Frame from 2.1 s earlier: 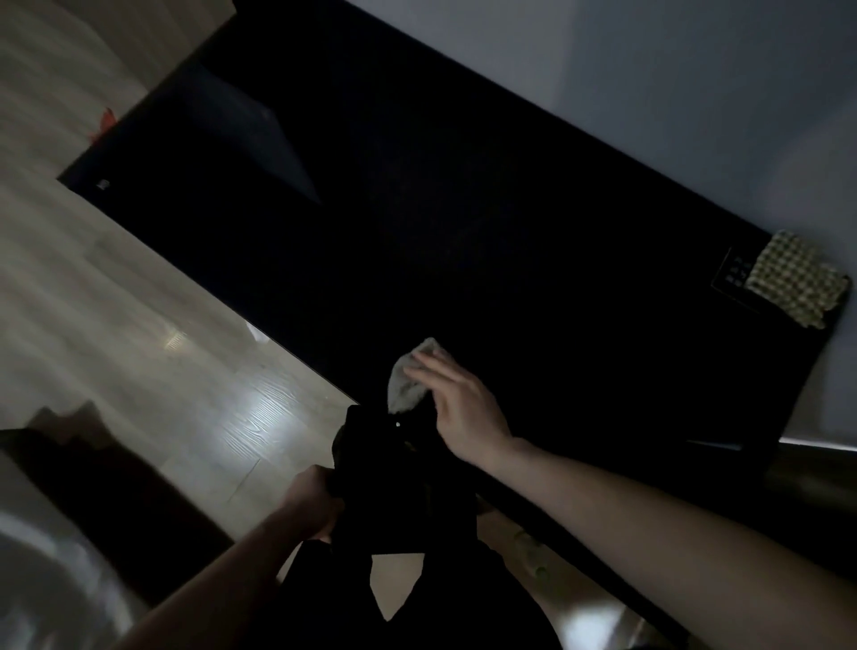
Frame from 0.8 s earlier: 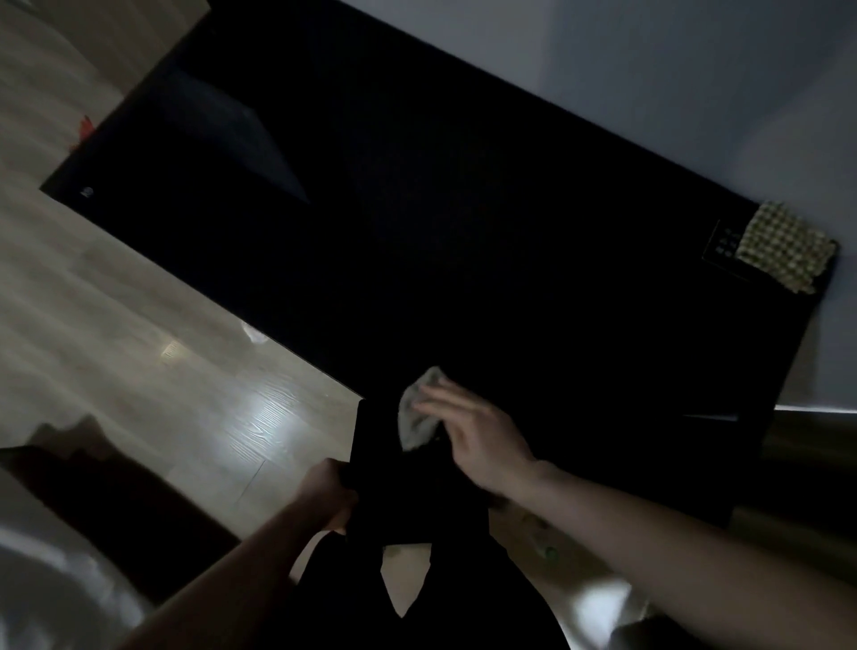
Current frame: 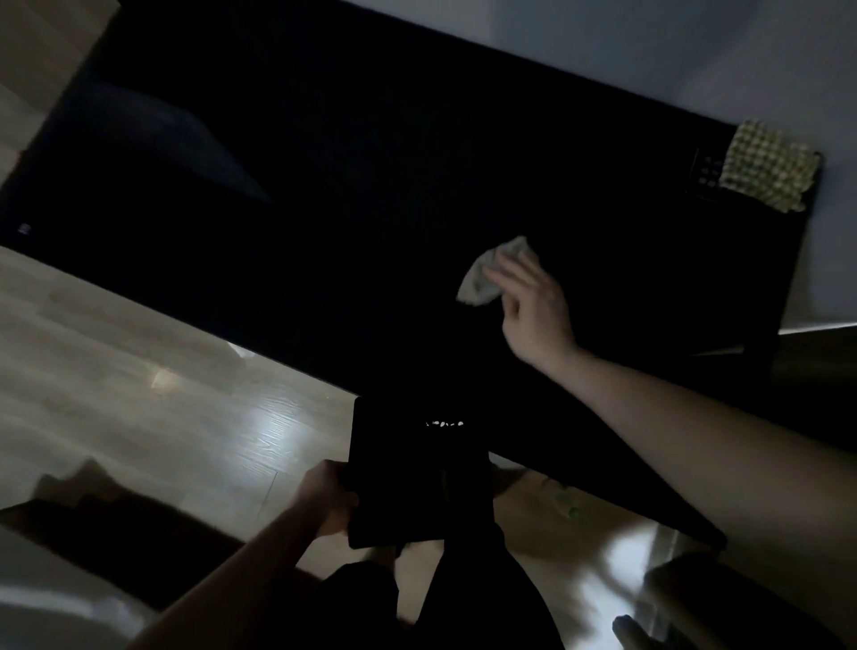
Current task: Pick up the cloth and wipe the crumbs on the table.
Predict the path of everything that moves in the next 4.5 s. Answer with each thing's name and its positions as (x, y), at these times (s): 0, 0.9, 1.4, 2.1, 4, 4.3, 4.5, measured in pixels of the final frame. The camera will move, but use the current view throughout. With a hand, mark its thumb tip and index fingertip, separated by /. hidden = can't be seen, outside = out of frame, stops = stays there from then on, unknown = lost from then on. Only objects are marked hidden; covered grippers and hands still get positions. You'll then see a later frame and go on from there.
gray cloth: (493, 269) (704, 291) (613, 356) (517, 355) (185, 435) (127, 360) (85, 315)
black square trash bin: (419, 469) (437, 488) (447, 490) (423, 485) hidden (109, 443) (56, 417)
left hand: (342, 503)/(358, 499) (369, 491)/(369, 498) (381, 492)/(383, 498) (356, 500)/(356, 505) unknown
right hand: (515, 295)/(490, 273) (719, 326)/(708, 288) (629, 395)/(614, 355) (544, 378)/(531, 337) (220, 446)/(193, 413) (162, 370)/(130, 342) (110, 320)/(87, 296)

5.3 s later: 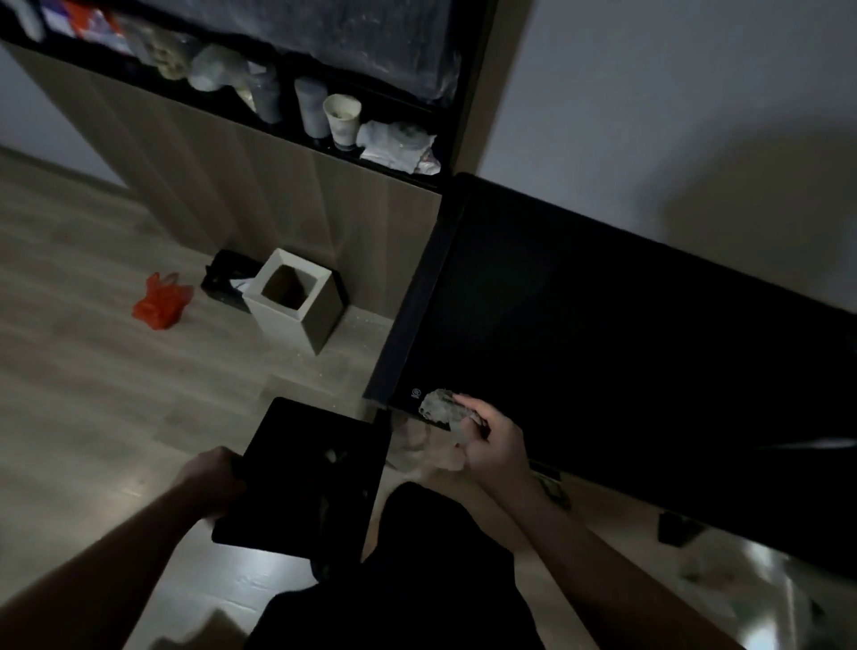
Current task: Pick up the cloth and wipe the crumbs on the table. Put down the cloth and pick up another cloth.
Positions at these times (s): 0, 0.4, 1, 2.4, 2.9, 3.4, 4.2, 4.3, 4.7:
gray cloth: (446, 410) (416, 352) (391, 278) (454, 240) (456, 237) (452, 259) (546, 320) (575, 365) (705, 494)
black square trash bin: (303, 480) (302, 416) (301, 341) hidden (355, 301) stops
right hand: (465, 418)/(454, 395) (437, 365)/(426, 343) (404, 297)/(405, 276) (453, 255)/(458, 234) (449, 253)/(460, 235) (456, 267)/(486, 273) (537, 350)/(561, 332) (573, 399)/(605, 375) (713, 534)/(739, 496)

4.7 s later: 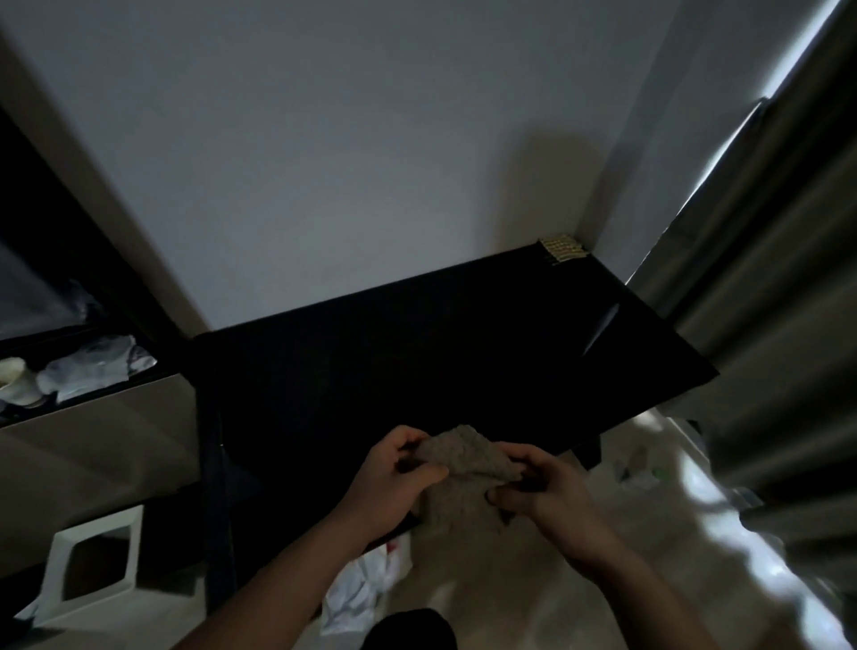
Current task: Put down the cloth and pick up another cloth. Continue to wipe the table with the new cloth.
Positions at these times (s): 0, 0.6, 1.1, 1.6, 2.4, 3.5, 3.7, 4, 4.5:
gray cloth: (463, 476) (546, 335) (579, 292) (609, 266) (593, 270) (593, 270) (593, 270) (593, 270) hidden
yellow checkered cloth: (562, 247) (562, 247) (562, 247) (562, 247) (562, 245) (509, 352) (487, 345) (442, 342) (334, 331)
left hand: (447, 463)/(443, 449) (533, 317)/(530, 319) (558, 294)/(554, 287) (607, 257)/(586, 265) (583, 280)/(579, 270) (448, 427)/(437, 408) (406, 441)/(398, 418) (339, 456)/(319, 448) (224, 462)/(199, 473)
right hand: (490, 498)/(488, 454) (571, 351)/(568, 337) (596, 300)/(594, 291) (615, 264)/(613, 256) (567, 252)/(567, 234) (519, 358)/(509, 348) (499, 350)/(487, 344) (454, 344)/(445, 341) (343, 331)/(337, 317)

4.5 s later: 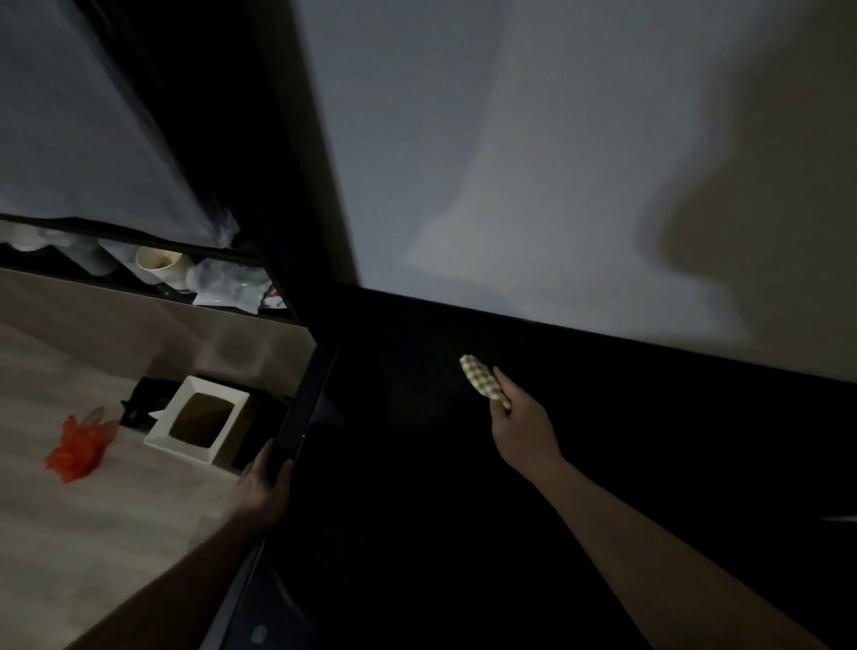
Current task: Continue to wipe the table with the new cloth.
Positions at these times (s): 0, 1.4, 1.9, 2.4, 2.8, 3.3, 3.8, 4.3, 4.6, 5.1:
yellow checkered cloth: (483, 381) (326, 521) (404, 310) (328, 458) (306, 583) (407, 297) (347, 477) (408, 438) (473, 331) (434, 414)
left hand: (291, 462)/(269, 449) (273, 452)/(271, 433) (275, 453)/(272, 432) (272, 452)/(272, 434) stops
right hand: (494, 398)/(497, 368) (331, 539)/(313, 525) (393, 325)/(392, 304) (319, 486)/(303, 446) (319, 576)/(302, 572) (418, 314)/(413, 297) (346, 501)/(324, 476) (420, 452)/(424, 429) (474, 346)/(468, 333) (412, 442)/(405, 413)

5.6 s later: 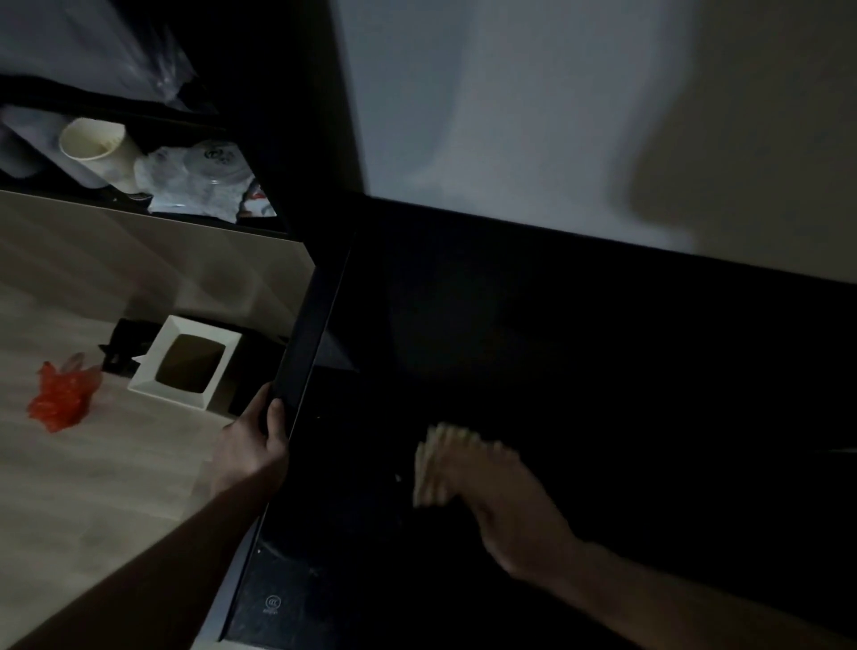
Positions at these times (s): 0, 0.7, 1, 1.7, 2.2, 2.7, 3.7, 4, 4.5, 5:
yellow checkered cloth: (455, 462) (509, 319) (476, 491) (629, 339) (468, 429) (548, 522) (622, 299) (576, 457) (597, 516) (661, 314)
left hand: (276, 397)/(269, 382) (278, 400)/(276, 385) (288, 399)/(269, 384) (320, 409)/(264, 397) (321, 408)/(261, 397) (323, 410)/(261, 399) (320, 405)/(264, 395) (324, 409)/(269, 400) (386, 454)/(340, 403) (434, 446)/(364, 407)
right hand: (451, 474)/(427, 484) (495, 348)/(482, 318) (463, 533)/(443, 485) (645, 370)/(643, 336) (455, 478)/(441, 428) (560, 535)/(532, 515) (598, 311)/(595, 287) (563, 491)/(545, 449) (624, 520)/(600, 493) (636, 329)/(636, 302)

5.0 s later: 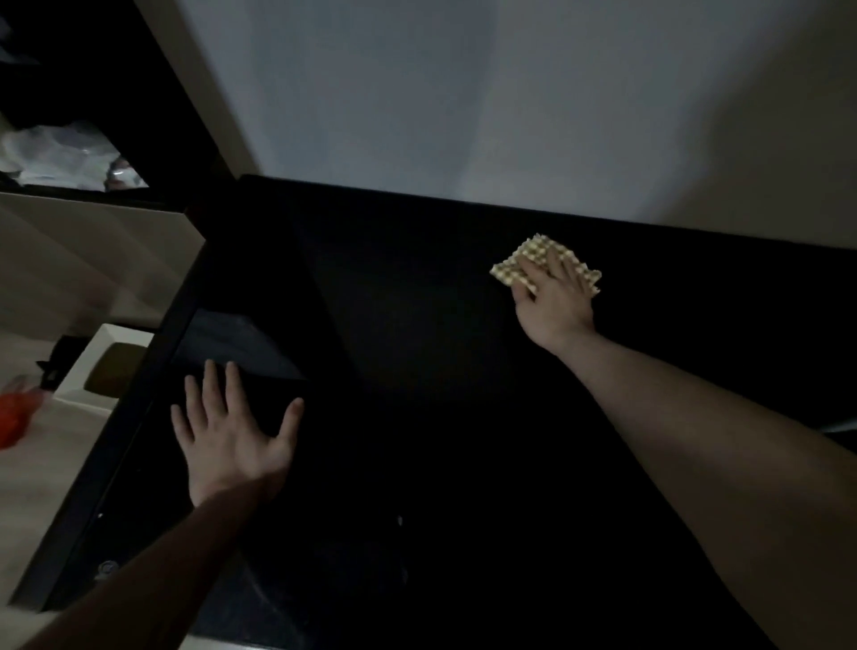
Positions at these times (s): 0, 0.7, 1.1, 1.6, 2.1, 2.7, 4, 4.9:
yellow checkered cloth: (544, 267) (469, 518) (559, 244) (562, 282) (524, 524) (505, 365) (614, 293) (717, 307)
left hand: (297, 398)/(229, 364) (282, 406)/(233, 369) (283, 403)/(233, 367) (285, 403)/(234, 367) (283, 406)/(233, 370) (283, 405)/(233, 367) (486, 459)/(417, 390) (511, 473)/(418, 392)
right hand: (520, 283)/(523, 259) (486, 530)/(455, 507) (570, 254)/(559, 237) (556, 313)/(539, 287) (522, 574)/(492, 528) (496, 392)/(484, 356) (596, 331)/(584, 300) (745, 324)/(725, 288)

